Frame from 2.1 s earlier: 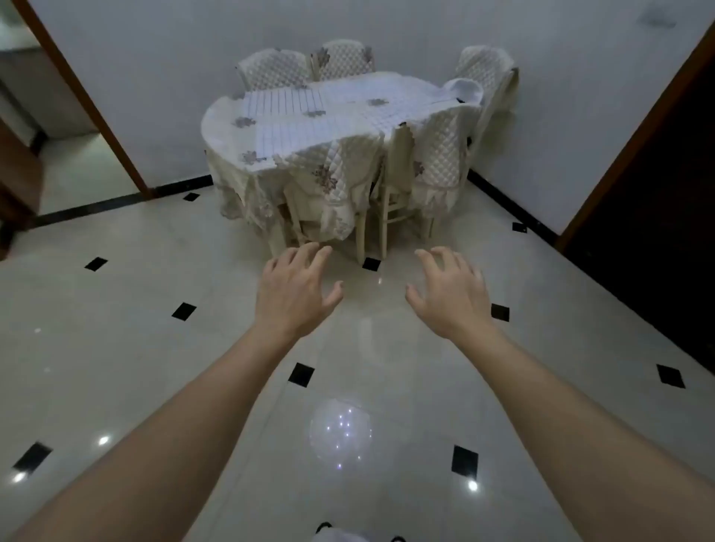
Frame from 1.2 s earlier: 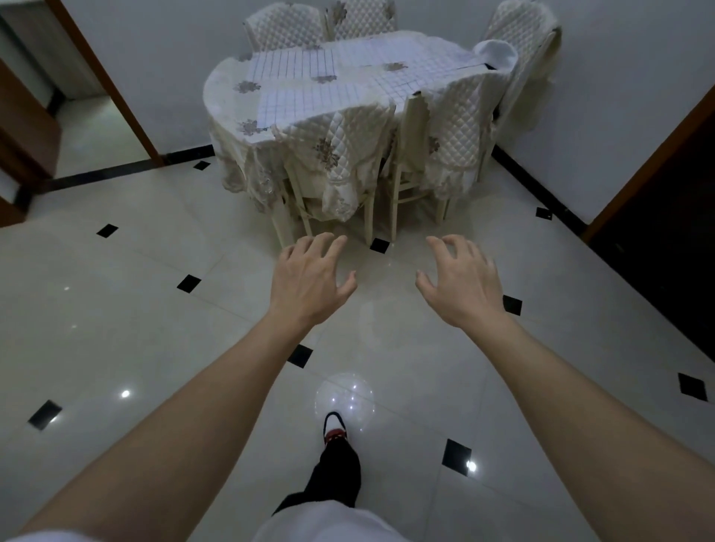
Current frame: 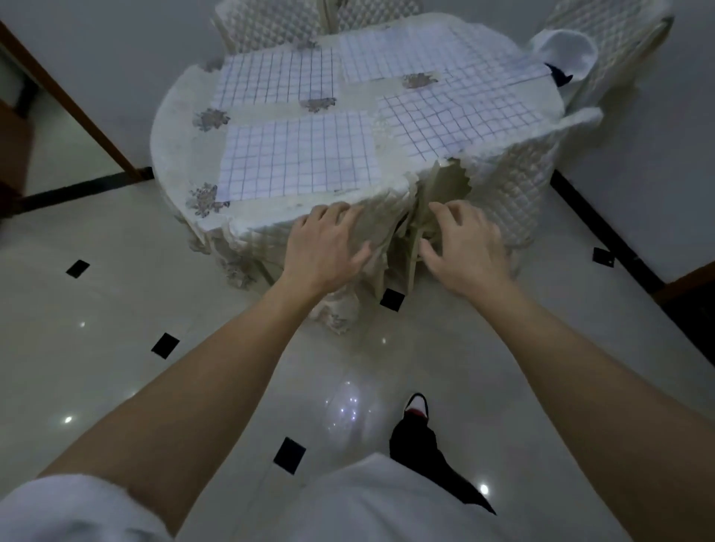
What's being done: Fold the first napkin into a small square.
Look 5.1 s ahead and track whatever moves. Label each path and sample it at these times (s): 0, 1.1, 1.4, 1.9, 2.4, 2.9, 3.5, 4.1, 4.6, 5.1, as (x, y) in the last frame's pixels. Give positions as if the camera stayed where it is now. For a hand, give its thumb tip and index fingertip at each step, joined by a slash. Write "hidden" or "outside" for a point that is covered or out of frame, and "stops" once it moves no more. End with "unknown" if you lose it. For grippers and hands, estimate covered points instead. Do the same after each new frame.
white grid-patterned napkin: (297, 155) (297, 155) (297, 155) (299, 158) (299, 159) (299, 157) (297, 163) (311, 176) (313, 173) (306, 176)
left hand: (368, 242)/(354, 210) (271, 163)/(265, 148) (273, 185)/(276, 176) (281, 196)/(281, 186) (266, 204)/(272, 186) (260, 187)/(268, 186) (232, 176)/(246, 189) (240, 156)/(240, 163) (252, 162)/(244, 150) (299, 174)/(291, 161)
right hand: (424, 242)/(437, 208) (325, 148)/(328, 130) (319, 175)/(324, 161) (322, 194)/(324, 184) (324, 193)/(324, 181) (343, 180)/(336, 179) (354, 171)/(349, 179) (348, 141)/(352, 143) (348, 129)/(351, 126) (301, 165)/(306, 156)

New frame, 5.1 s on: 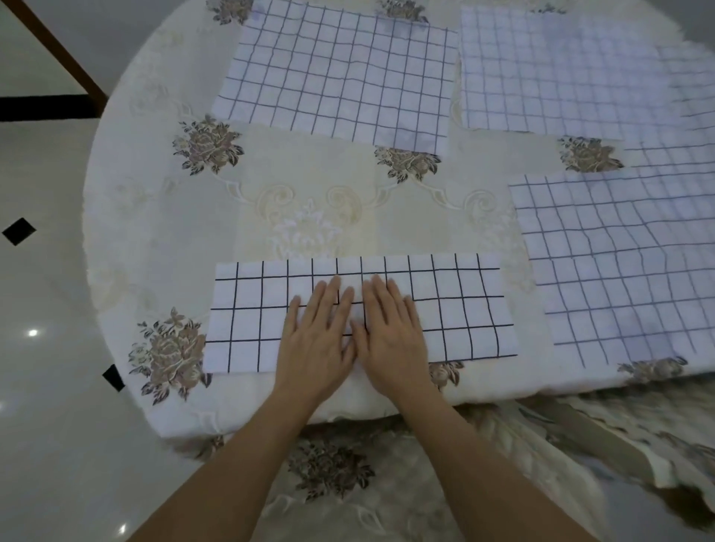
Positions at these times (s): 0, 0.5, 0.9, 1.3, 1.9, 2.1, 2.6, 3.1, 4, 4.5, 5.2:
white grid-patterned napkin: (360, 311) (362, 312) (361, 315) (368, 313) (386, 321) (384, 322) (390, 321) (393, 323) (325, 311) (318, 313) (324, 315)
left hand: (353, 332)/(342, 291) (279, 313)/(265, 274) (277, 308)/(265, 267) (286, 294)/(271, 255) (484, 294)/(512, 291) (488, 300)/(512, 298) (502, 301)/(518, 298) (514, 246)/(521, 257) (249, 310)/(251, 310) (240, 340)/(249, 329) (267, 364)/(283, 332)
right hand: (360, 321)/(371, 288) (435, 312)/(467, 275) (441, 295)/(471, 262) (467, 294)/(500, 261) (513, 331)/(527, 324) (505, 322)/(525, 327) (511, 320)/(513, 320) (547, 278)/(533, 283) (278, 352)/(282, 344) (278, 397)/(278, 374) (310, 396)/(305, 370)

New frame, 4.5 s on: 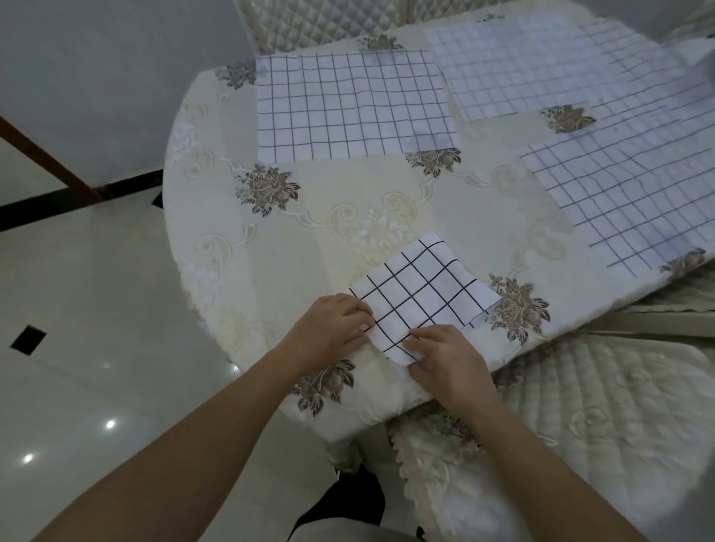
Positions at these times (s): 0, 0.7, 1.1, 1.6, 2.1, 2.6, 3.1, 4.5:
white grid-patterned napkin: (418, 297) (423, 298) (420, 299) (425, 299) (423, 300) (421, 303) (426, 298) (431, 310)
left hand: (365, 337)/(368, 327) (397, 349)/(396, 321) (395, 348)/(389, 322) (417, 332)/(399, 295) (418, 331)/(400, 295) (417, 332)/(401, 295) (417, 332)/(396, 301) (457, 260)/(469, 255)
right hand: (415, 374)/(408, 355) (442, 364)/(427, 346) (436, 376)/(416, 364) (452, 362)/(438, 347) (489, 311)/(500, 274) (498, 300)/(518, 277) (475, 280)/(475, 258) (516, 306)/(503, 293)

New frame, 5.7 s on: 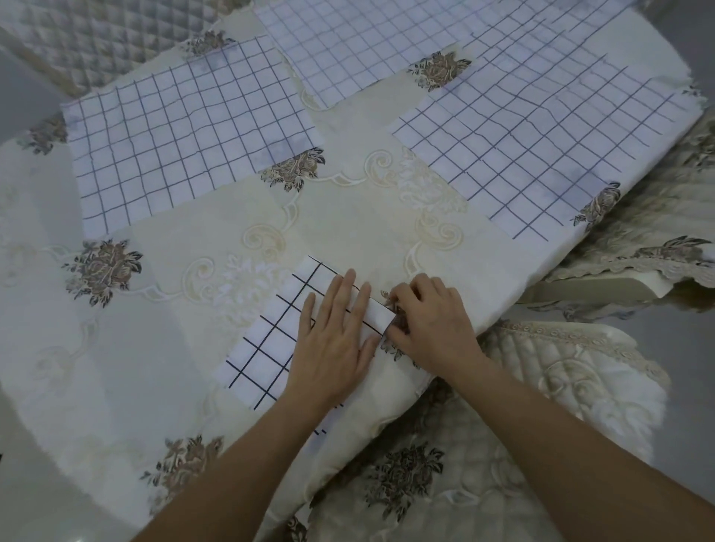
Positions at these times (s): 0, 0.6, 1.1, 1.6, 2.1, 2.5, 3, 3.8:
left hand: (374, 331)/(357, 286) (376, 340)/(355, 291) (376, 339)/(336, 292) (345, 305)/(342, 271) (332, 315)/(318, 264) (329, 310)/(300, 267) (338, 386)/(306, 341) (314, 391)/(273, 350)
right hand: (389, 321)/(401, 304) (384, 304)/(399, 272) (391, 308)/(376, 293) (395, 313)/(378, 306) (297, 315)/(309, 270) (327, 321)/(359, 274) (334, 329)/(365, 277) (283, 344)/(288, 298)

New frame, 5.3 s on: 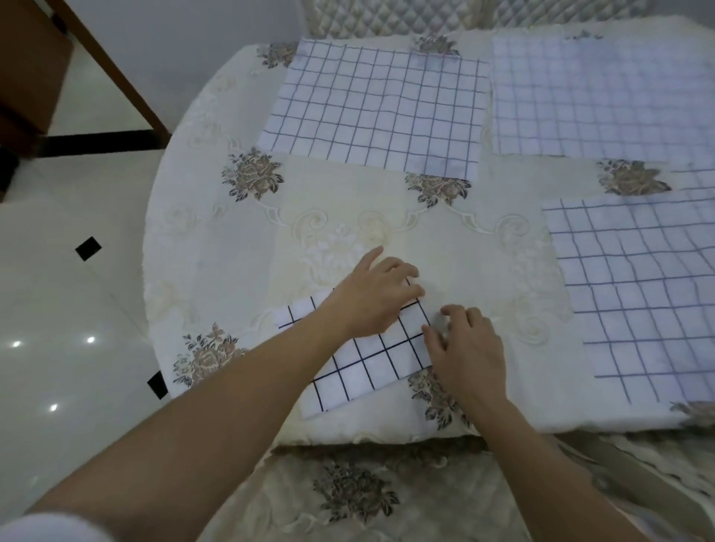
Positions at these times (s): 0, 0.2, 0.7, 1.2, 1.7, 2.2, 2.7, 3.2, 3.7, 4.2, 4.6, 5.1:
white grid-patterned napkin: (355, 346) (360, 349) (366, 344) (385, 322) (380, 329) (375, 330) (373, 332) (375, 338) (378, 336) (380, 334) (377, 336) (384, 342)
left hand: (391, 307)/(414, 292) (406, 298)/(422, 299) (418, 283)/(421, 287) (399, 260)/(412, 259) (350, 310)/(350, 315) (335, 334)/(335, 335) (339, 343)/(334, 340) (369, 330)/(383, 314) (377, 335)/(397, 295) (377, 331)/(393, 291) (359, 320)/(366, 277) (364, 323)/(371, 282)
right hand: (427, 329)/(445, 319) (424, 324)/(443, 321) (430, 317)/(437, 320) (443, 292)/(448, 290) (395, 356)/(397, 357) (387, 379)/(385, 374) (380, 379)/(377, 379) (379, 372)/(378, 379) (357, 325)/(375, 311) (376, 325)/(425, 314) (396, 347)/(449, 335) (404, 357)/(454, 341)

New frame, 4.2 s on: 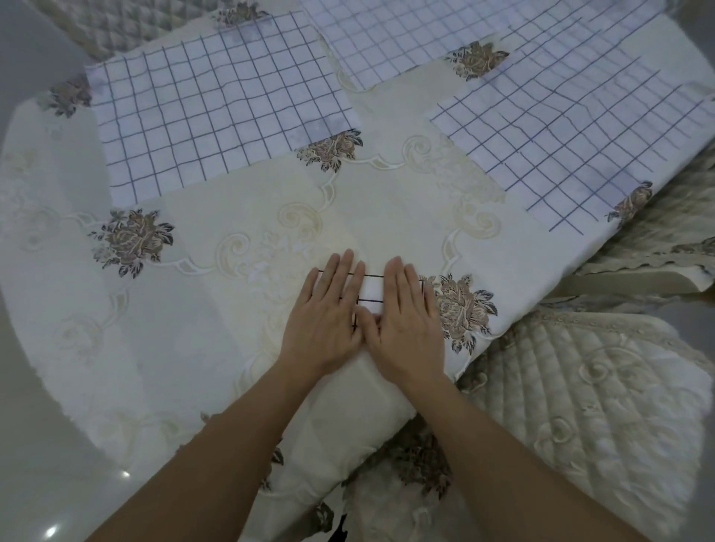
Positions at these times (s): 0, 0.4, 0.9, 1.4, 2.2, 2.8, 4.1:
white grid-patterned napkin: (370, 310) (368, 313) (377, 315) (371, 316) (366, 315) (391, 277) outside
left hand: (365, 309)/(355, 265) (343, 310)/(323, 268) (349, 311)/(330, 269) (347, 313)/(330, 269) (384, 330)/(363, 289) (334, 310)/(306, 307) outside
right hand: (363, 304)/(396, 266) (391, 312)/(427, 271) (403, 315)/(433, 274) (331, 318)/(353, 271) (377, 282)/(383, 269) (389, 263)/(412, 261) outside

